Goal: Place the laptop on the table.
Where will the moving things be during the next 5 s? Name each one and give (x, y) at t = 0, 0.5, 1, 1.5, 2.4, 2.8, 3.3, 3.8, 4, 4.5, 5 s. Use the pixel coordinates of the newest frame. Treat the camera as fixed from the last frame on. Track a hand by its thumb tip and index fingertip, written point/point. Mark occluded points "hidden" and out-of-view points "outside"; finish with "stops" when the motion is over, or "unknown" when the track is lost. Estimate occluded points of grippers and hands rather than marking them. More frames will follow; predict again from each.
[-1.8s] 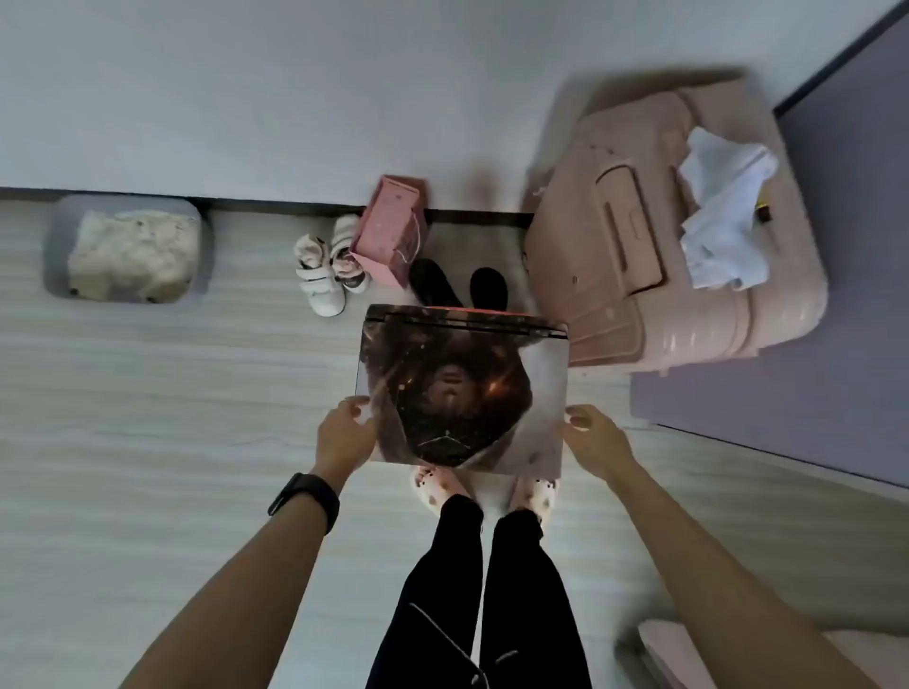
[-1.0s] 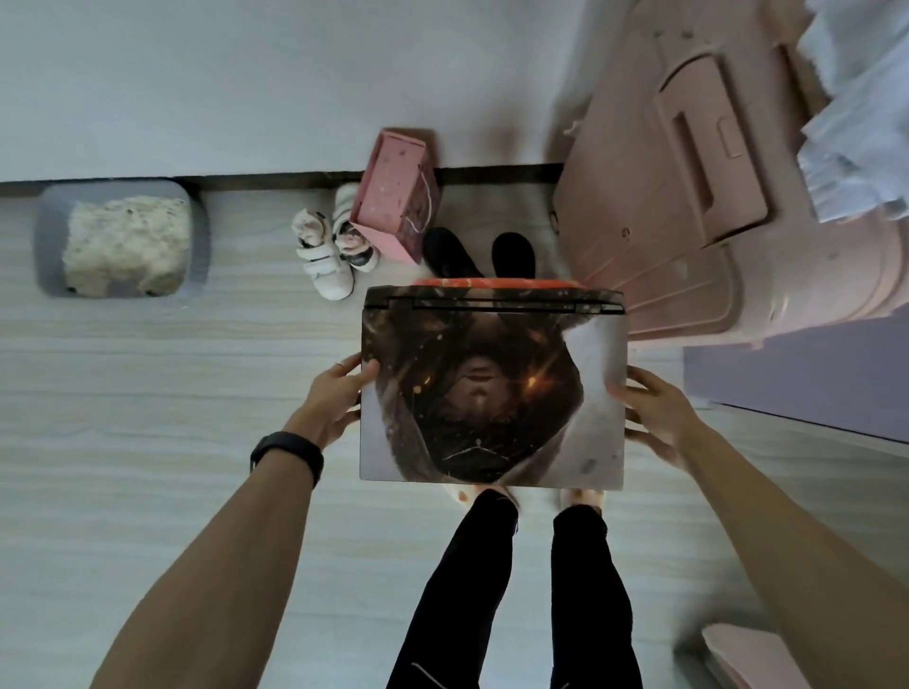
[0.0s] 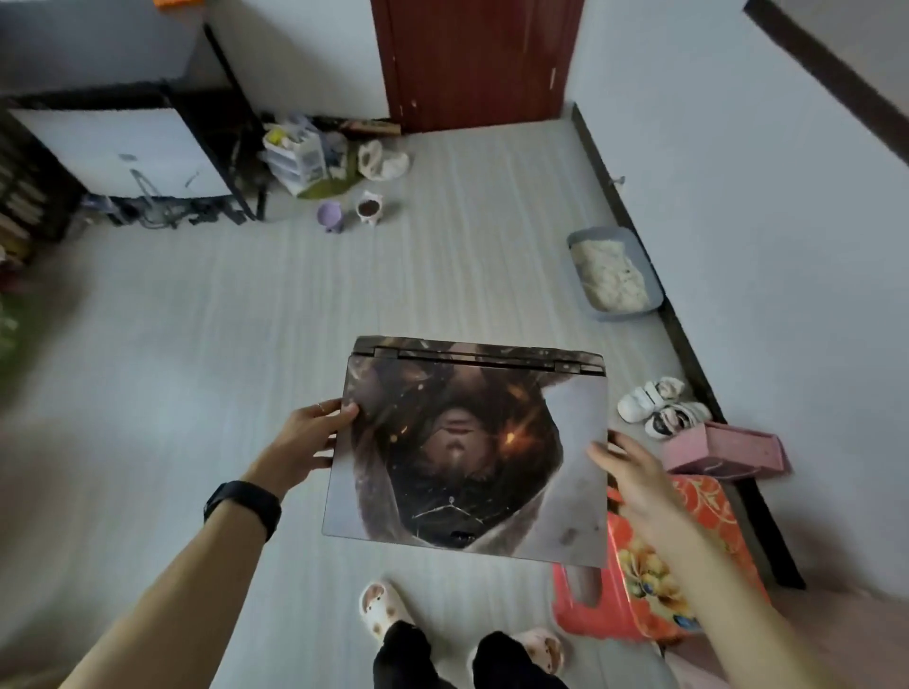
laptop with printed portrait lid: (470, 449) (275, 347) (143, 266) (43, 185) (16, 84) (27, 90) (75, 119) (88, 129) (87, 129) (77, 114) (83, 115)
left hand: (359, 409)/(361, 409) outside/(24, 357) outside outside outside outside outside outside outside outside outside
right hand: (589, 446)/(590, 433) (280, 279)/(288, 270) (111, 151)/(114, 148) outside/(13, 44) outside outside (25, 16)/(48, 24) (53, 35)/(72, 43) (54, 36)/(72, 43) (18, 43)/(53, 36) (23, 65)/(43, 45)

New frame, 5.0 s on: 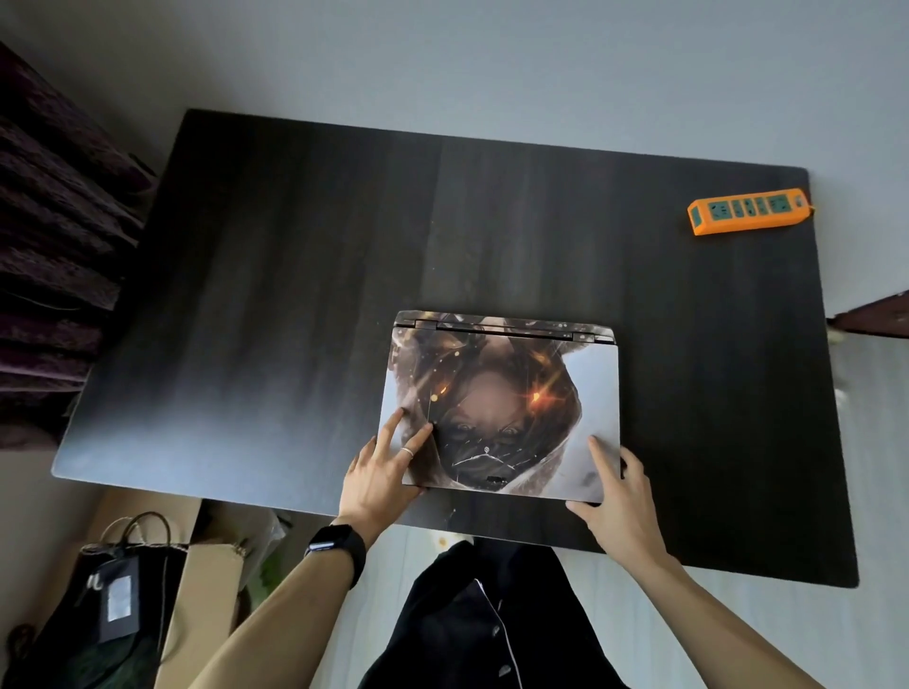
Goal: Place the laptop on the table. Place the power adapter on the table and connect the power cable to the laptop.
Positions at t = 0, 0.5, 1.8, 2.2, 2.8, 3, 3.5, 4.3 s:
laptop with printed portrait lid: (500, 405) (487, 334) (489, 302) stops
black power adapter with cables: (119, 597) (119, 597) (119, 597) (119, 597) (119, 597) (119, 597) (118, 587) outside
left hand: (428, 492)/(427, 423) (415, 406)/(419, 341) (275, 609)/(271, 571) outside outside outside (118, 600)/(58, 586) outside
right hand: (563, 504)/(593, 438) (548, 417)/(577, 355) (320, 544)/(306, 533) outside (108, 662)/(118, 640) (104, 624)/(121, 599) (144, 577)/(169, 537) outside/(31, 608)

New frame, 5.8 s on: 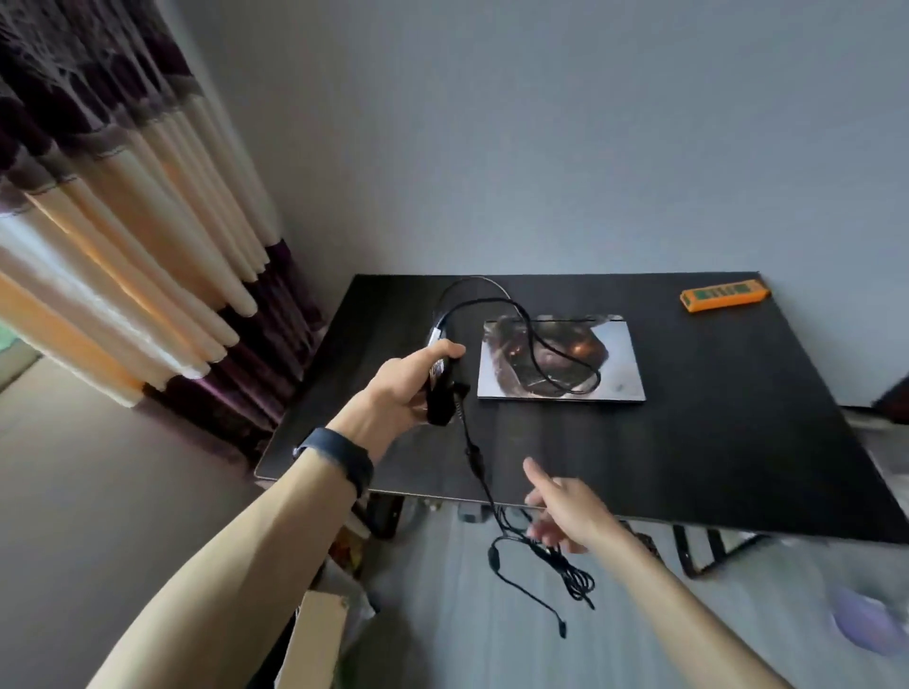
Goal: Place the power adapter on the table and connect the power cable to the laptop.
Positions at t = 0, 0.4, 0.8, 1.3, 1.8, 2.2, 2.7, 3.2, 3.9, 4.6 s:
black power adapter with cables: (440, 381) (517, 368) (486, 347) (503, 289) (546, 222) (556, 257) (646, 256) (700, 270) (694, 273) (669, 265)
left hand: (469, 357)/(452, 371) (553, 338)/(542, 360) (518, 334)/(503, 346) (527, 273)/(508, 298) (571, 219)/(541, 222) (591, 243)/(553, 234) (669, 253)/(639, 232) (623, 250)/(614, 248) (649, 317)/(643, 329) (516, 260)/(523, 256)
right hand: (526, 460)/(531, 505) (600, 501)/(603, 498) (711, 418)/(728, 400) (698, 304)/(743, 260) (675, 252)/(699, 214) (675, 351)/(675, 352) (653, 243)/(646, 248) (696, 242)/(692, 249) (695, 255)/(704, 264) (664, 265)/(671, 278)

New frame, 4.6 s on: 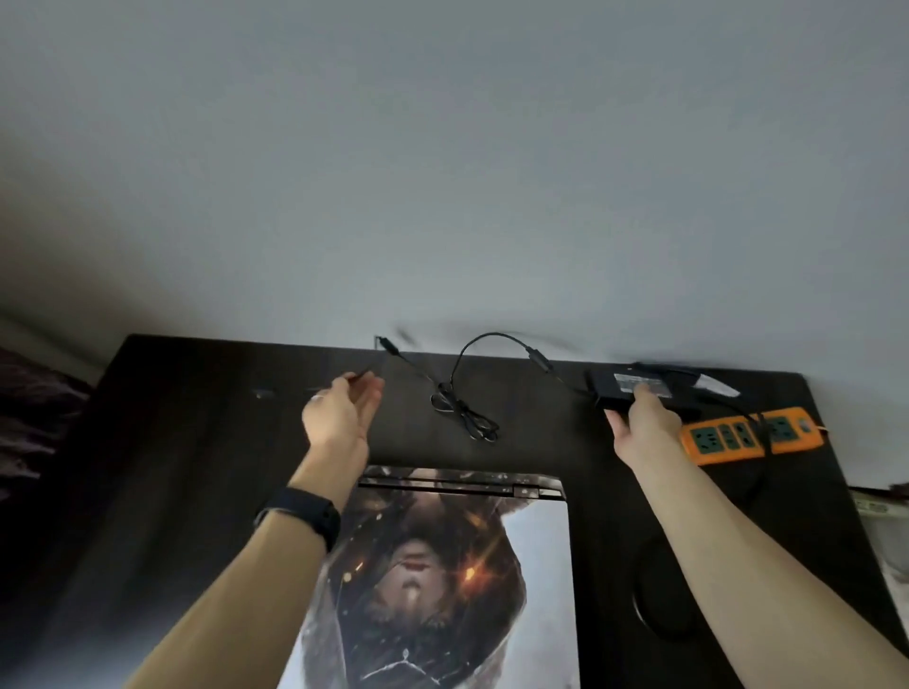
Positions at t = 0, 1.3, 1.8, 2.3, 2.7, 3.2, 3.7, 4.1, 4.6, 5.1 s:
black power adapter with cables: (642, 389) (587, 409) (602, 403) (603, 406) (599, 406) (600, 407) (602, 408) (599, 407) (603, 408) (594, 406)
left hand: (343, 382)/(357, 375) (412, 453)/(415, 454) (459, 424)/(468, 409) (470, 445)/(483, 433) (473, 428)/(476, 406) (463, 451)/(464, 438) (460, 438)/(463, 425) (467, 447)/(462, 427) (465, 515)/(435, 474) (466, 517)/(442, 478)
right hand: (633, 382)/(644, 397) (474, 463)/(479, 461) (513, 409)/(518, 393) (520, 451)/(541, 475) (496, 424)/(483, 448) (480, 457)/(479, 462) (513, 436)/(506, 430) (473, 440)/(471, 444) (483, 447)/(484, 448) (487, 445)/(482, 444)

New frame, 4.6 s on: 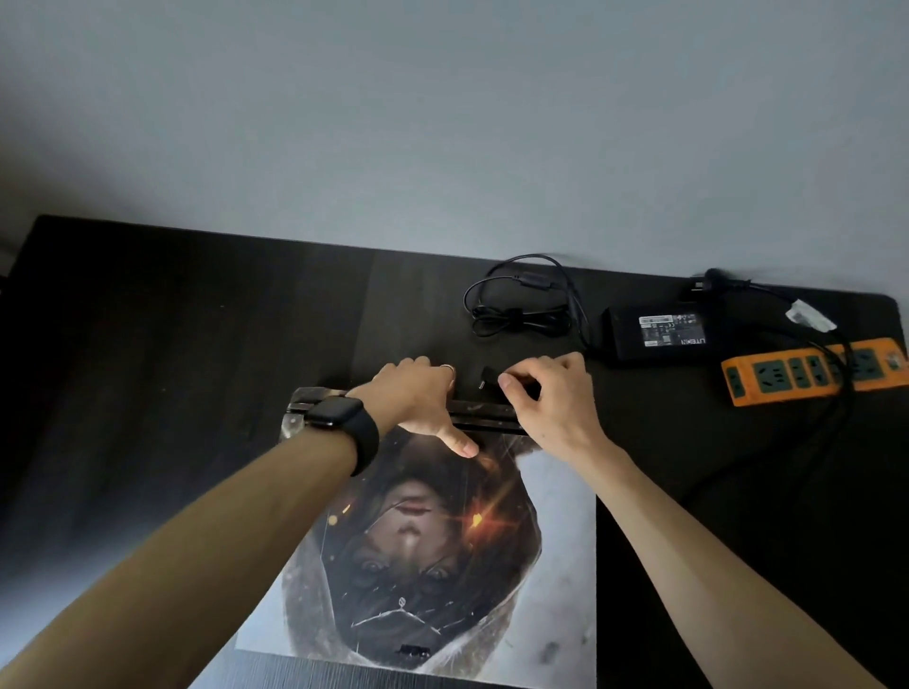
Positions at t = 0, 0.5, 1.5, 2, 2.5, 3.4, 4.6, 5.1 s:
laptop with printed portrait lid: (423, 528) (429, 534) (421, 549) (428, 543) (432, 533) (414, 511) (427, 472) (427, 472)
black power adapter with cables: (665, 332) (668, 332) (662, 349) (663, 345) (665, 337) (668, 336) (648, 330) (730, 327)
left hand: (480, 456)/(441, 403) (487, 466)/(454, 414) (486, 488)/(458, 423) (482, 463)/(460, 412) (483, 453)/(466, 400) (479, 439)/(460, 382) (779, 402)/(774, 329) (848, 330)/(842, 351)
right hand: (503, 374)/(503, 375) (516, 378)/(509, 376) (493, 478)/(487, 394) (486, 448)/(483, 387) (490, 441)/(492, 386) (526, 505)/(587, 485) (844, 342)/(835, 342) outside/(908, 414)

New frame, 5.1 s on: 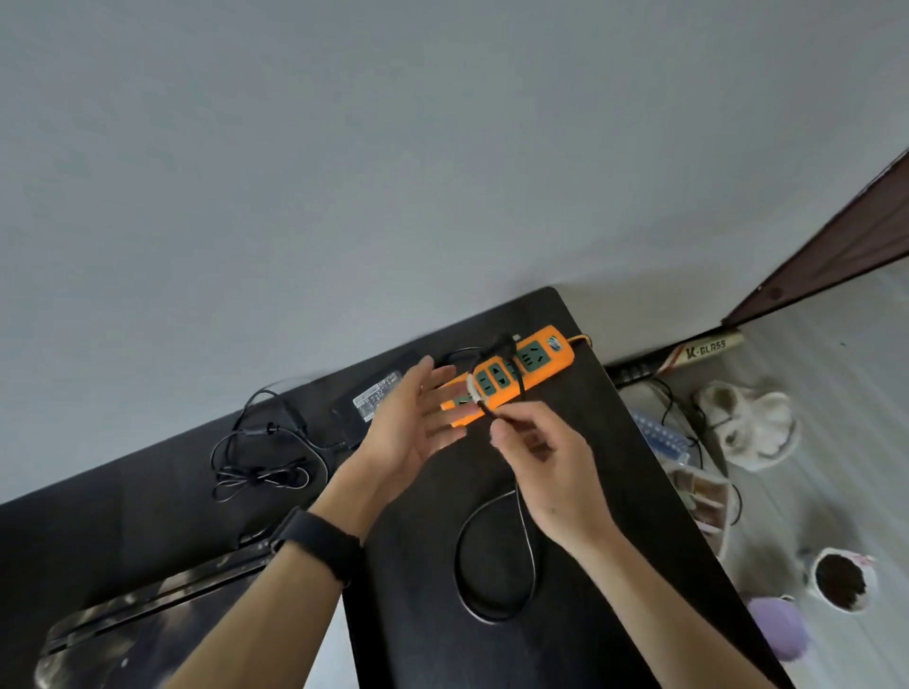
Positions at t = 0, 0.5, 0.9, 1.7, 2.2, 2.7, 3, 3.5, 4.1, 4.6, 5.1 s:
black power adapter with cables: (378, 399) (380, 402) (365, 404) (235, 460) (255, 447) (264, 442) stops
left hand: (441, 366)/(465, 375) (262, 381)/(296, 376) (237, 430)/(265, 423) (299, 398)/(308, 399) (417, 401)/(424, 397) (431, 392)/(436, 380) (431, 395)/(432, 380) (439, 395)/(441, 380) (469, 387)/(467, 371) (473, 390)/(473, 378) (461, 372)/(460, 358)
right hand: (496, 429)/(489, 418) (445, 434)/(431, 432) (409, 419)/(412, 422) (412, 465)/(420, 451) (491, 425)/(500, 379) (491, 424)/(507, 378) (492, 424)/(507, 377) (493, 425)/(508, 377) (494, 423)/(509, 376) (498, 430)/(511, 383) (488, 429)/(512, 376)

